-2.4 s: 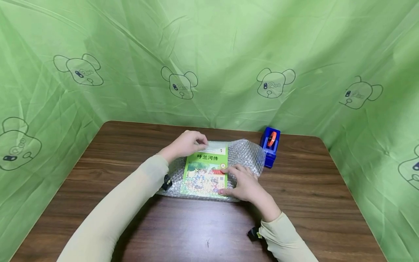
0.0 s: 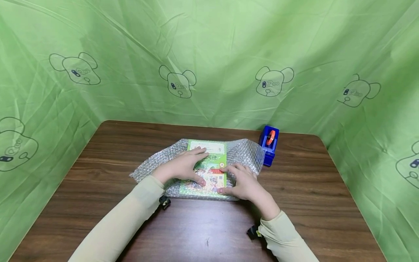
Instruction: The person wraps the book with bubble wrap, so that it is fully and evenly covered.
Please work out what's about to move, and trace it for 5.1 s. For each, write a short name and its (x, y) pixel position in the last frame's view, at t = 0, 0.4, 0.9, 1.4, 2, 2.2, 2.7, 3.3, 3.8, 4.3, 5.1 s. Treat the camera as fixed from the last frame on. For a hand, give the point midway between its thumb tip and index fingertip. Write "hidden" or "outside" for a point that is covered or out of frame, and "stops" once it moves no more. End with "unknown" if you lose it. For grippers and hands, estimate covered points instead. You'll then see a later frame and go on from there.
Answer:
right hand: (219, 182) (219, 182) (219, 182) (219, 181) (234, 175) (240, 172) (258, 172) (260, 170) (258, 171) (256, 166) (246, 157)

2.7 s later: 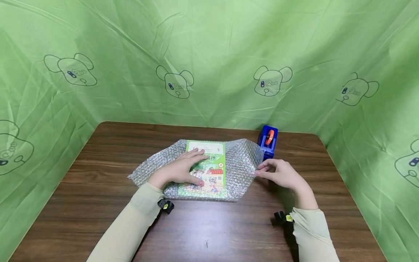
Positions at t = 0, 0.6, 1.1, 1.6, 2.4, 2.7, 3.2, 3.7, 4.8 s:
clear bubble wrap sheet: hidden (206, 169) (206, 169) (206, 169) (203, 168) (201, 168) (196, 169) stops
right hand: (257, 172) (259, 170) (257, 171) (255, 166) (245, 157) (240, 153) (224, 149) (212, 155) (209, 167)

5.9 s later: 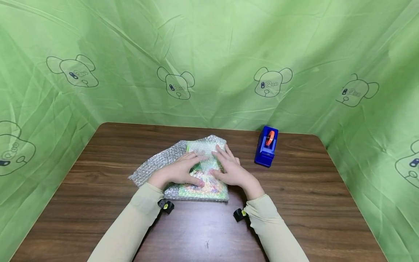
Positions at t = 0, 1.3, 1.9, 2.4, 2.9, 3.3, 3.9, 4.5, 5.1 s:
right hand: (210, 162) (210, 162) (210, 173) unknown

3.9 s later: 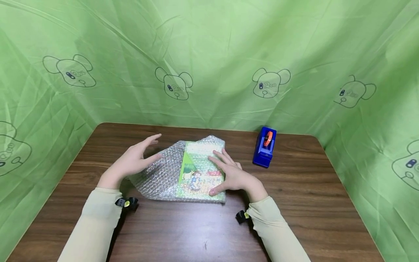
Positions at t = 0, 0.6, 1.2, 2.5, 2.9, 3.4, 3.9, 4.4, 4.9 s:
clear bubble wrap sheet: hidden hidden (186, 172) (185, 171) (186, 171) (189, 170) (197, 170) (200, 171) (201, 170)
left hand: (158, 145) (146, 150) (147, 159) (145, 157) (146, 157) (154, 153) (171, 151) (193, 156) (204, 164)

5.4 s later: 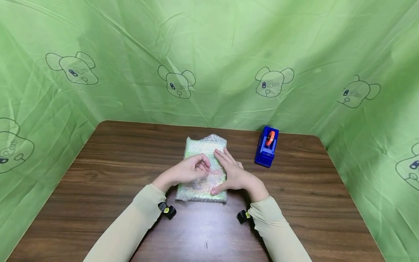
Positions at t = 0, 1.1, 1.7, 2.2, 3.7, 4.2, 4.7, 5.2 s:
left hand: (207, 173) (203, 173) (199, 178) stops

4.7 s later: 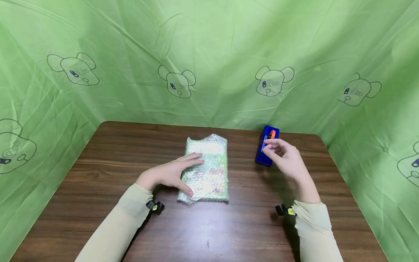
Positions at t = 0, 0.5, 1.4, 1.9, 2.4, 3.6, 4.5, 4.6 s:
right hand: (264, 146) (274, 147) (270, 151) (270, 150) (270, 150) (270, 156) (269, 162) (269, 162)

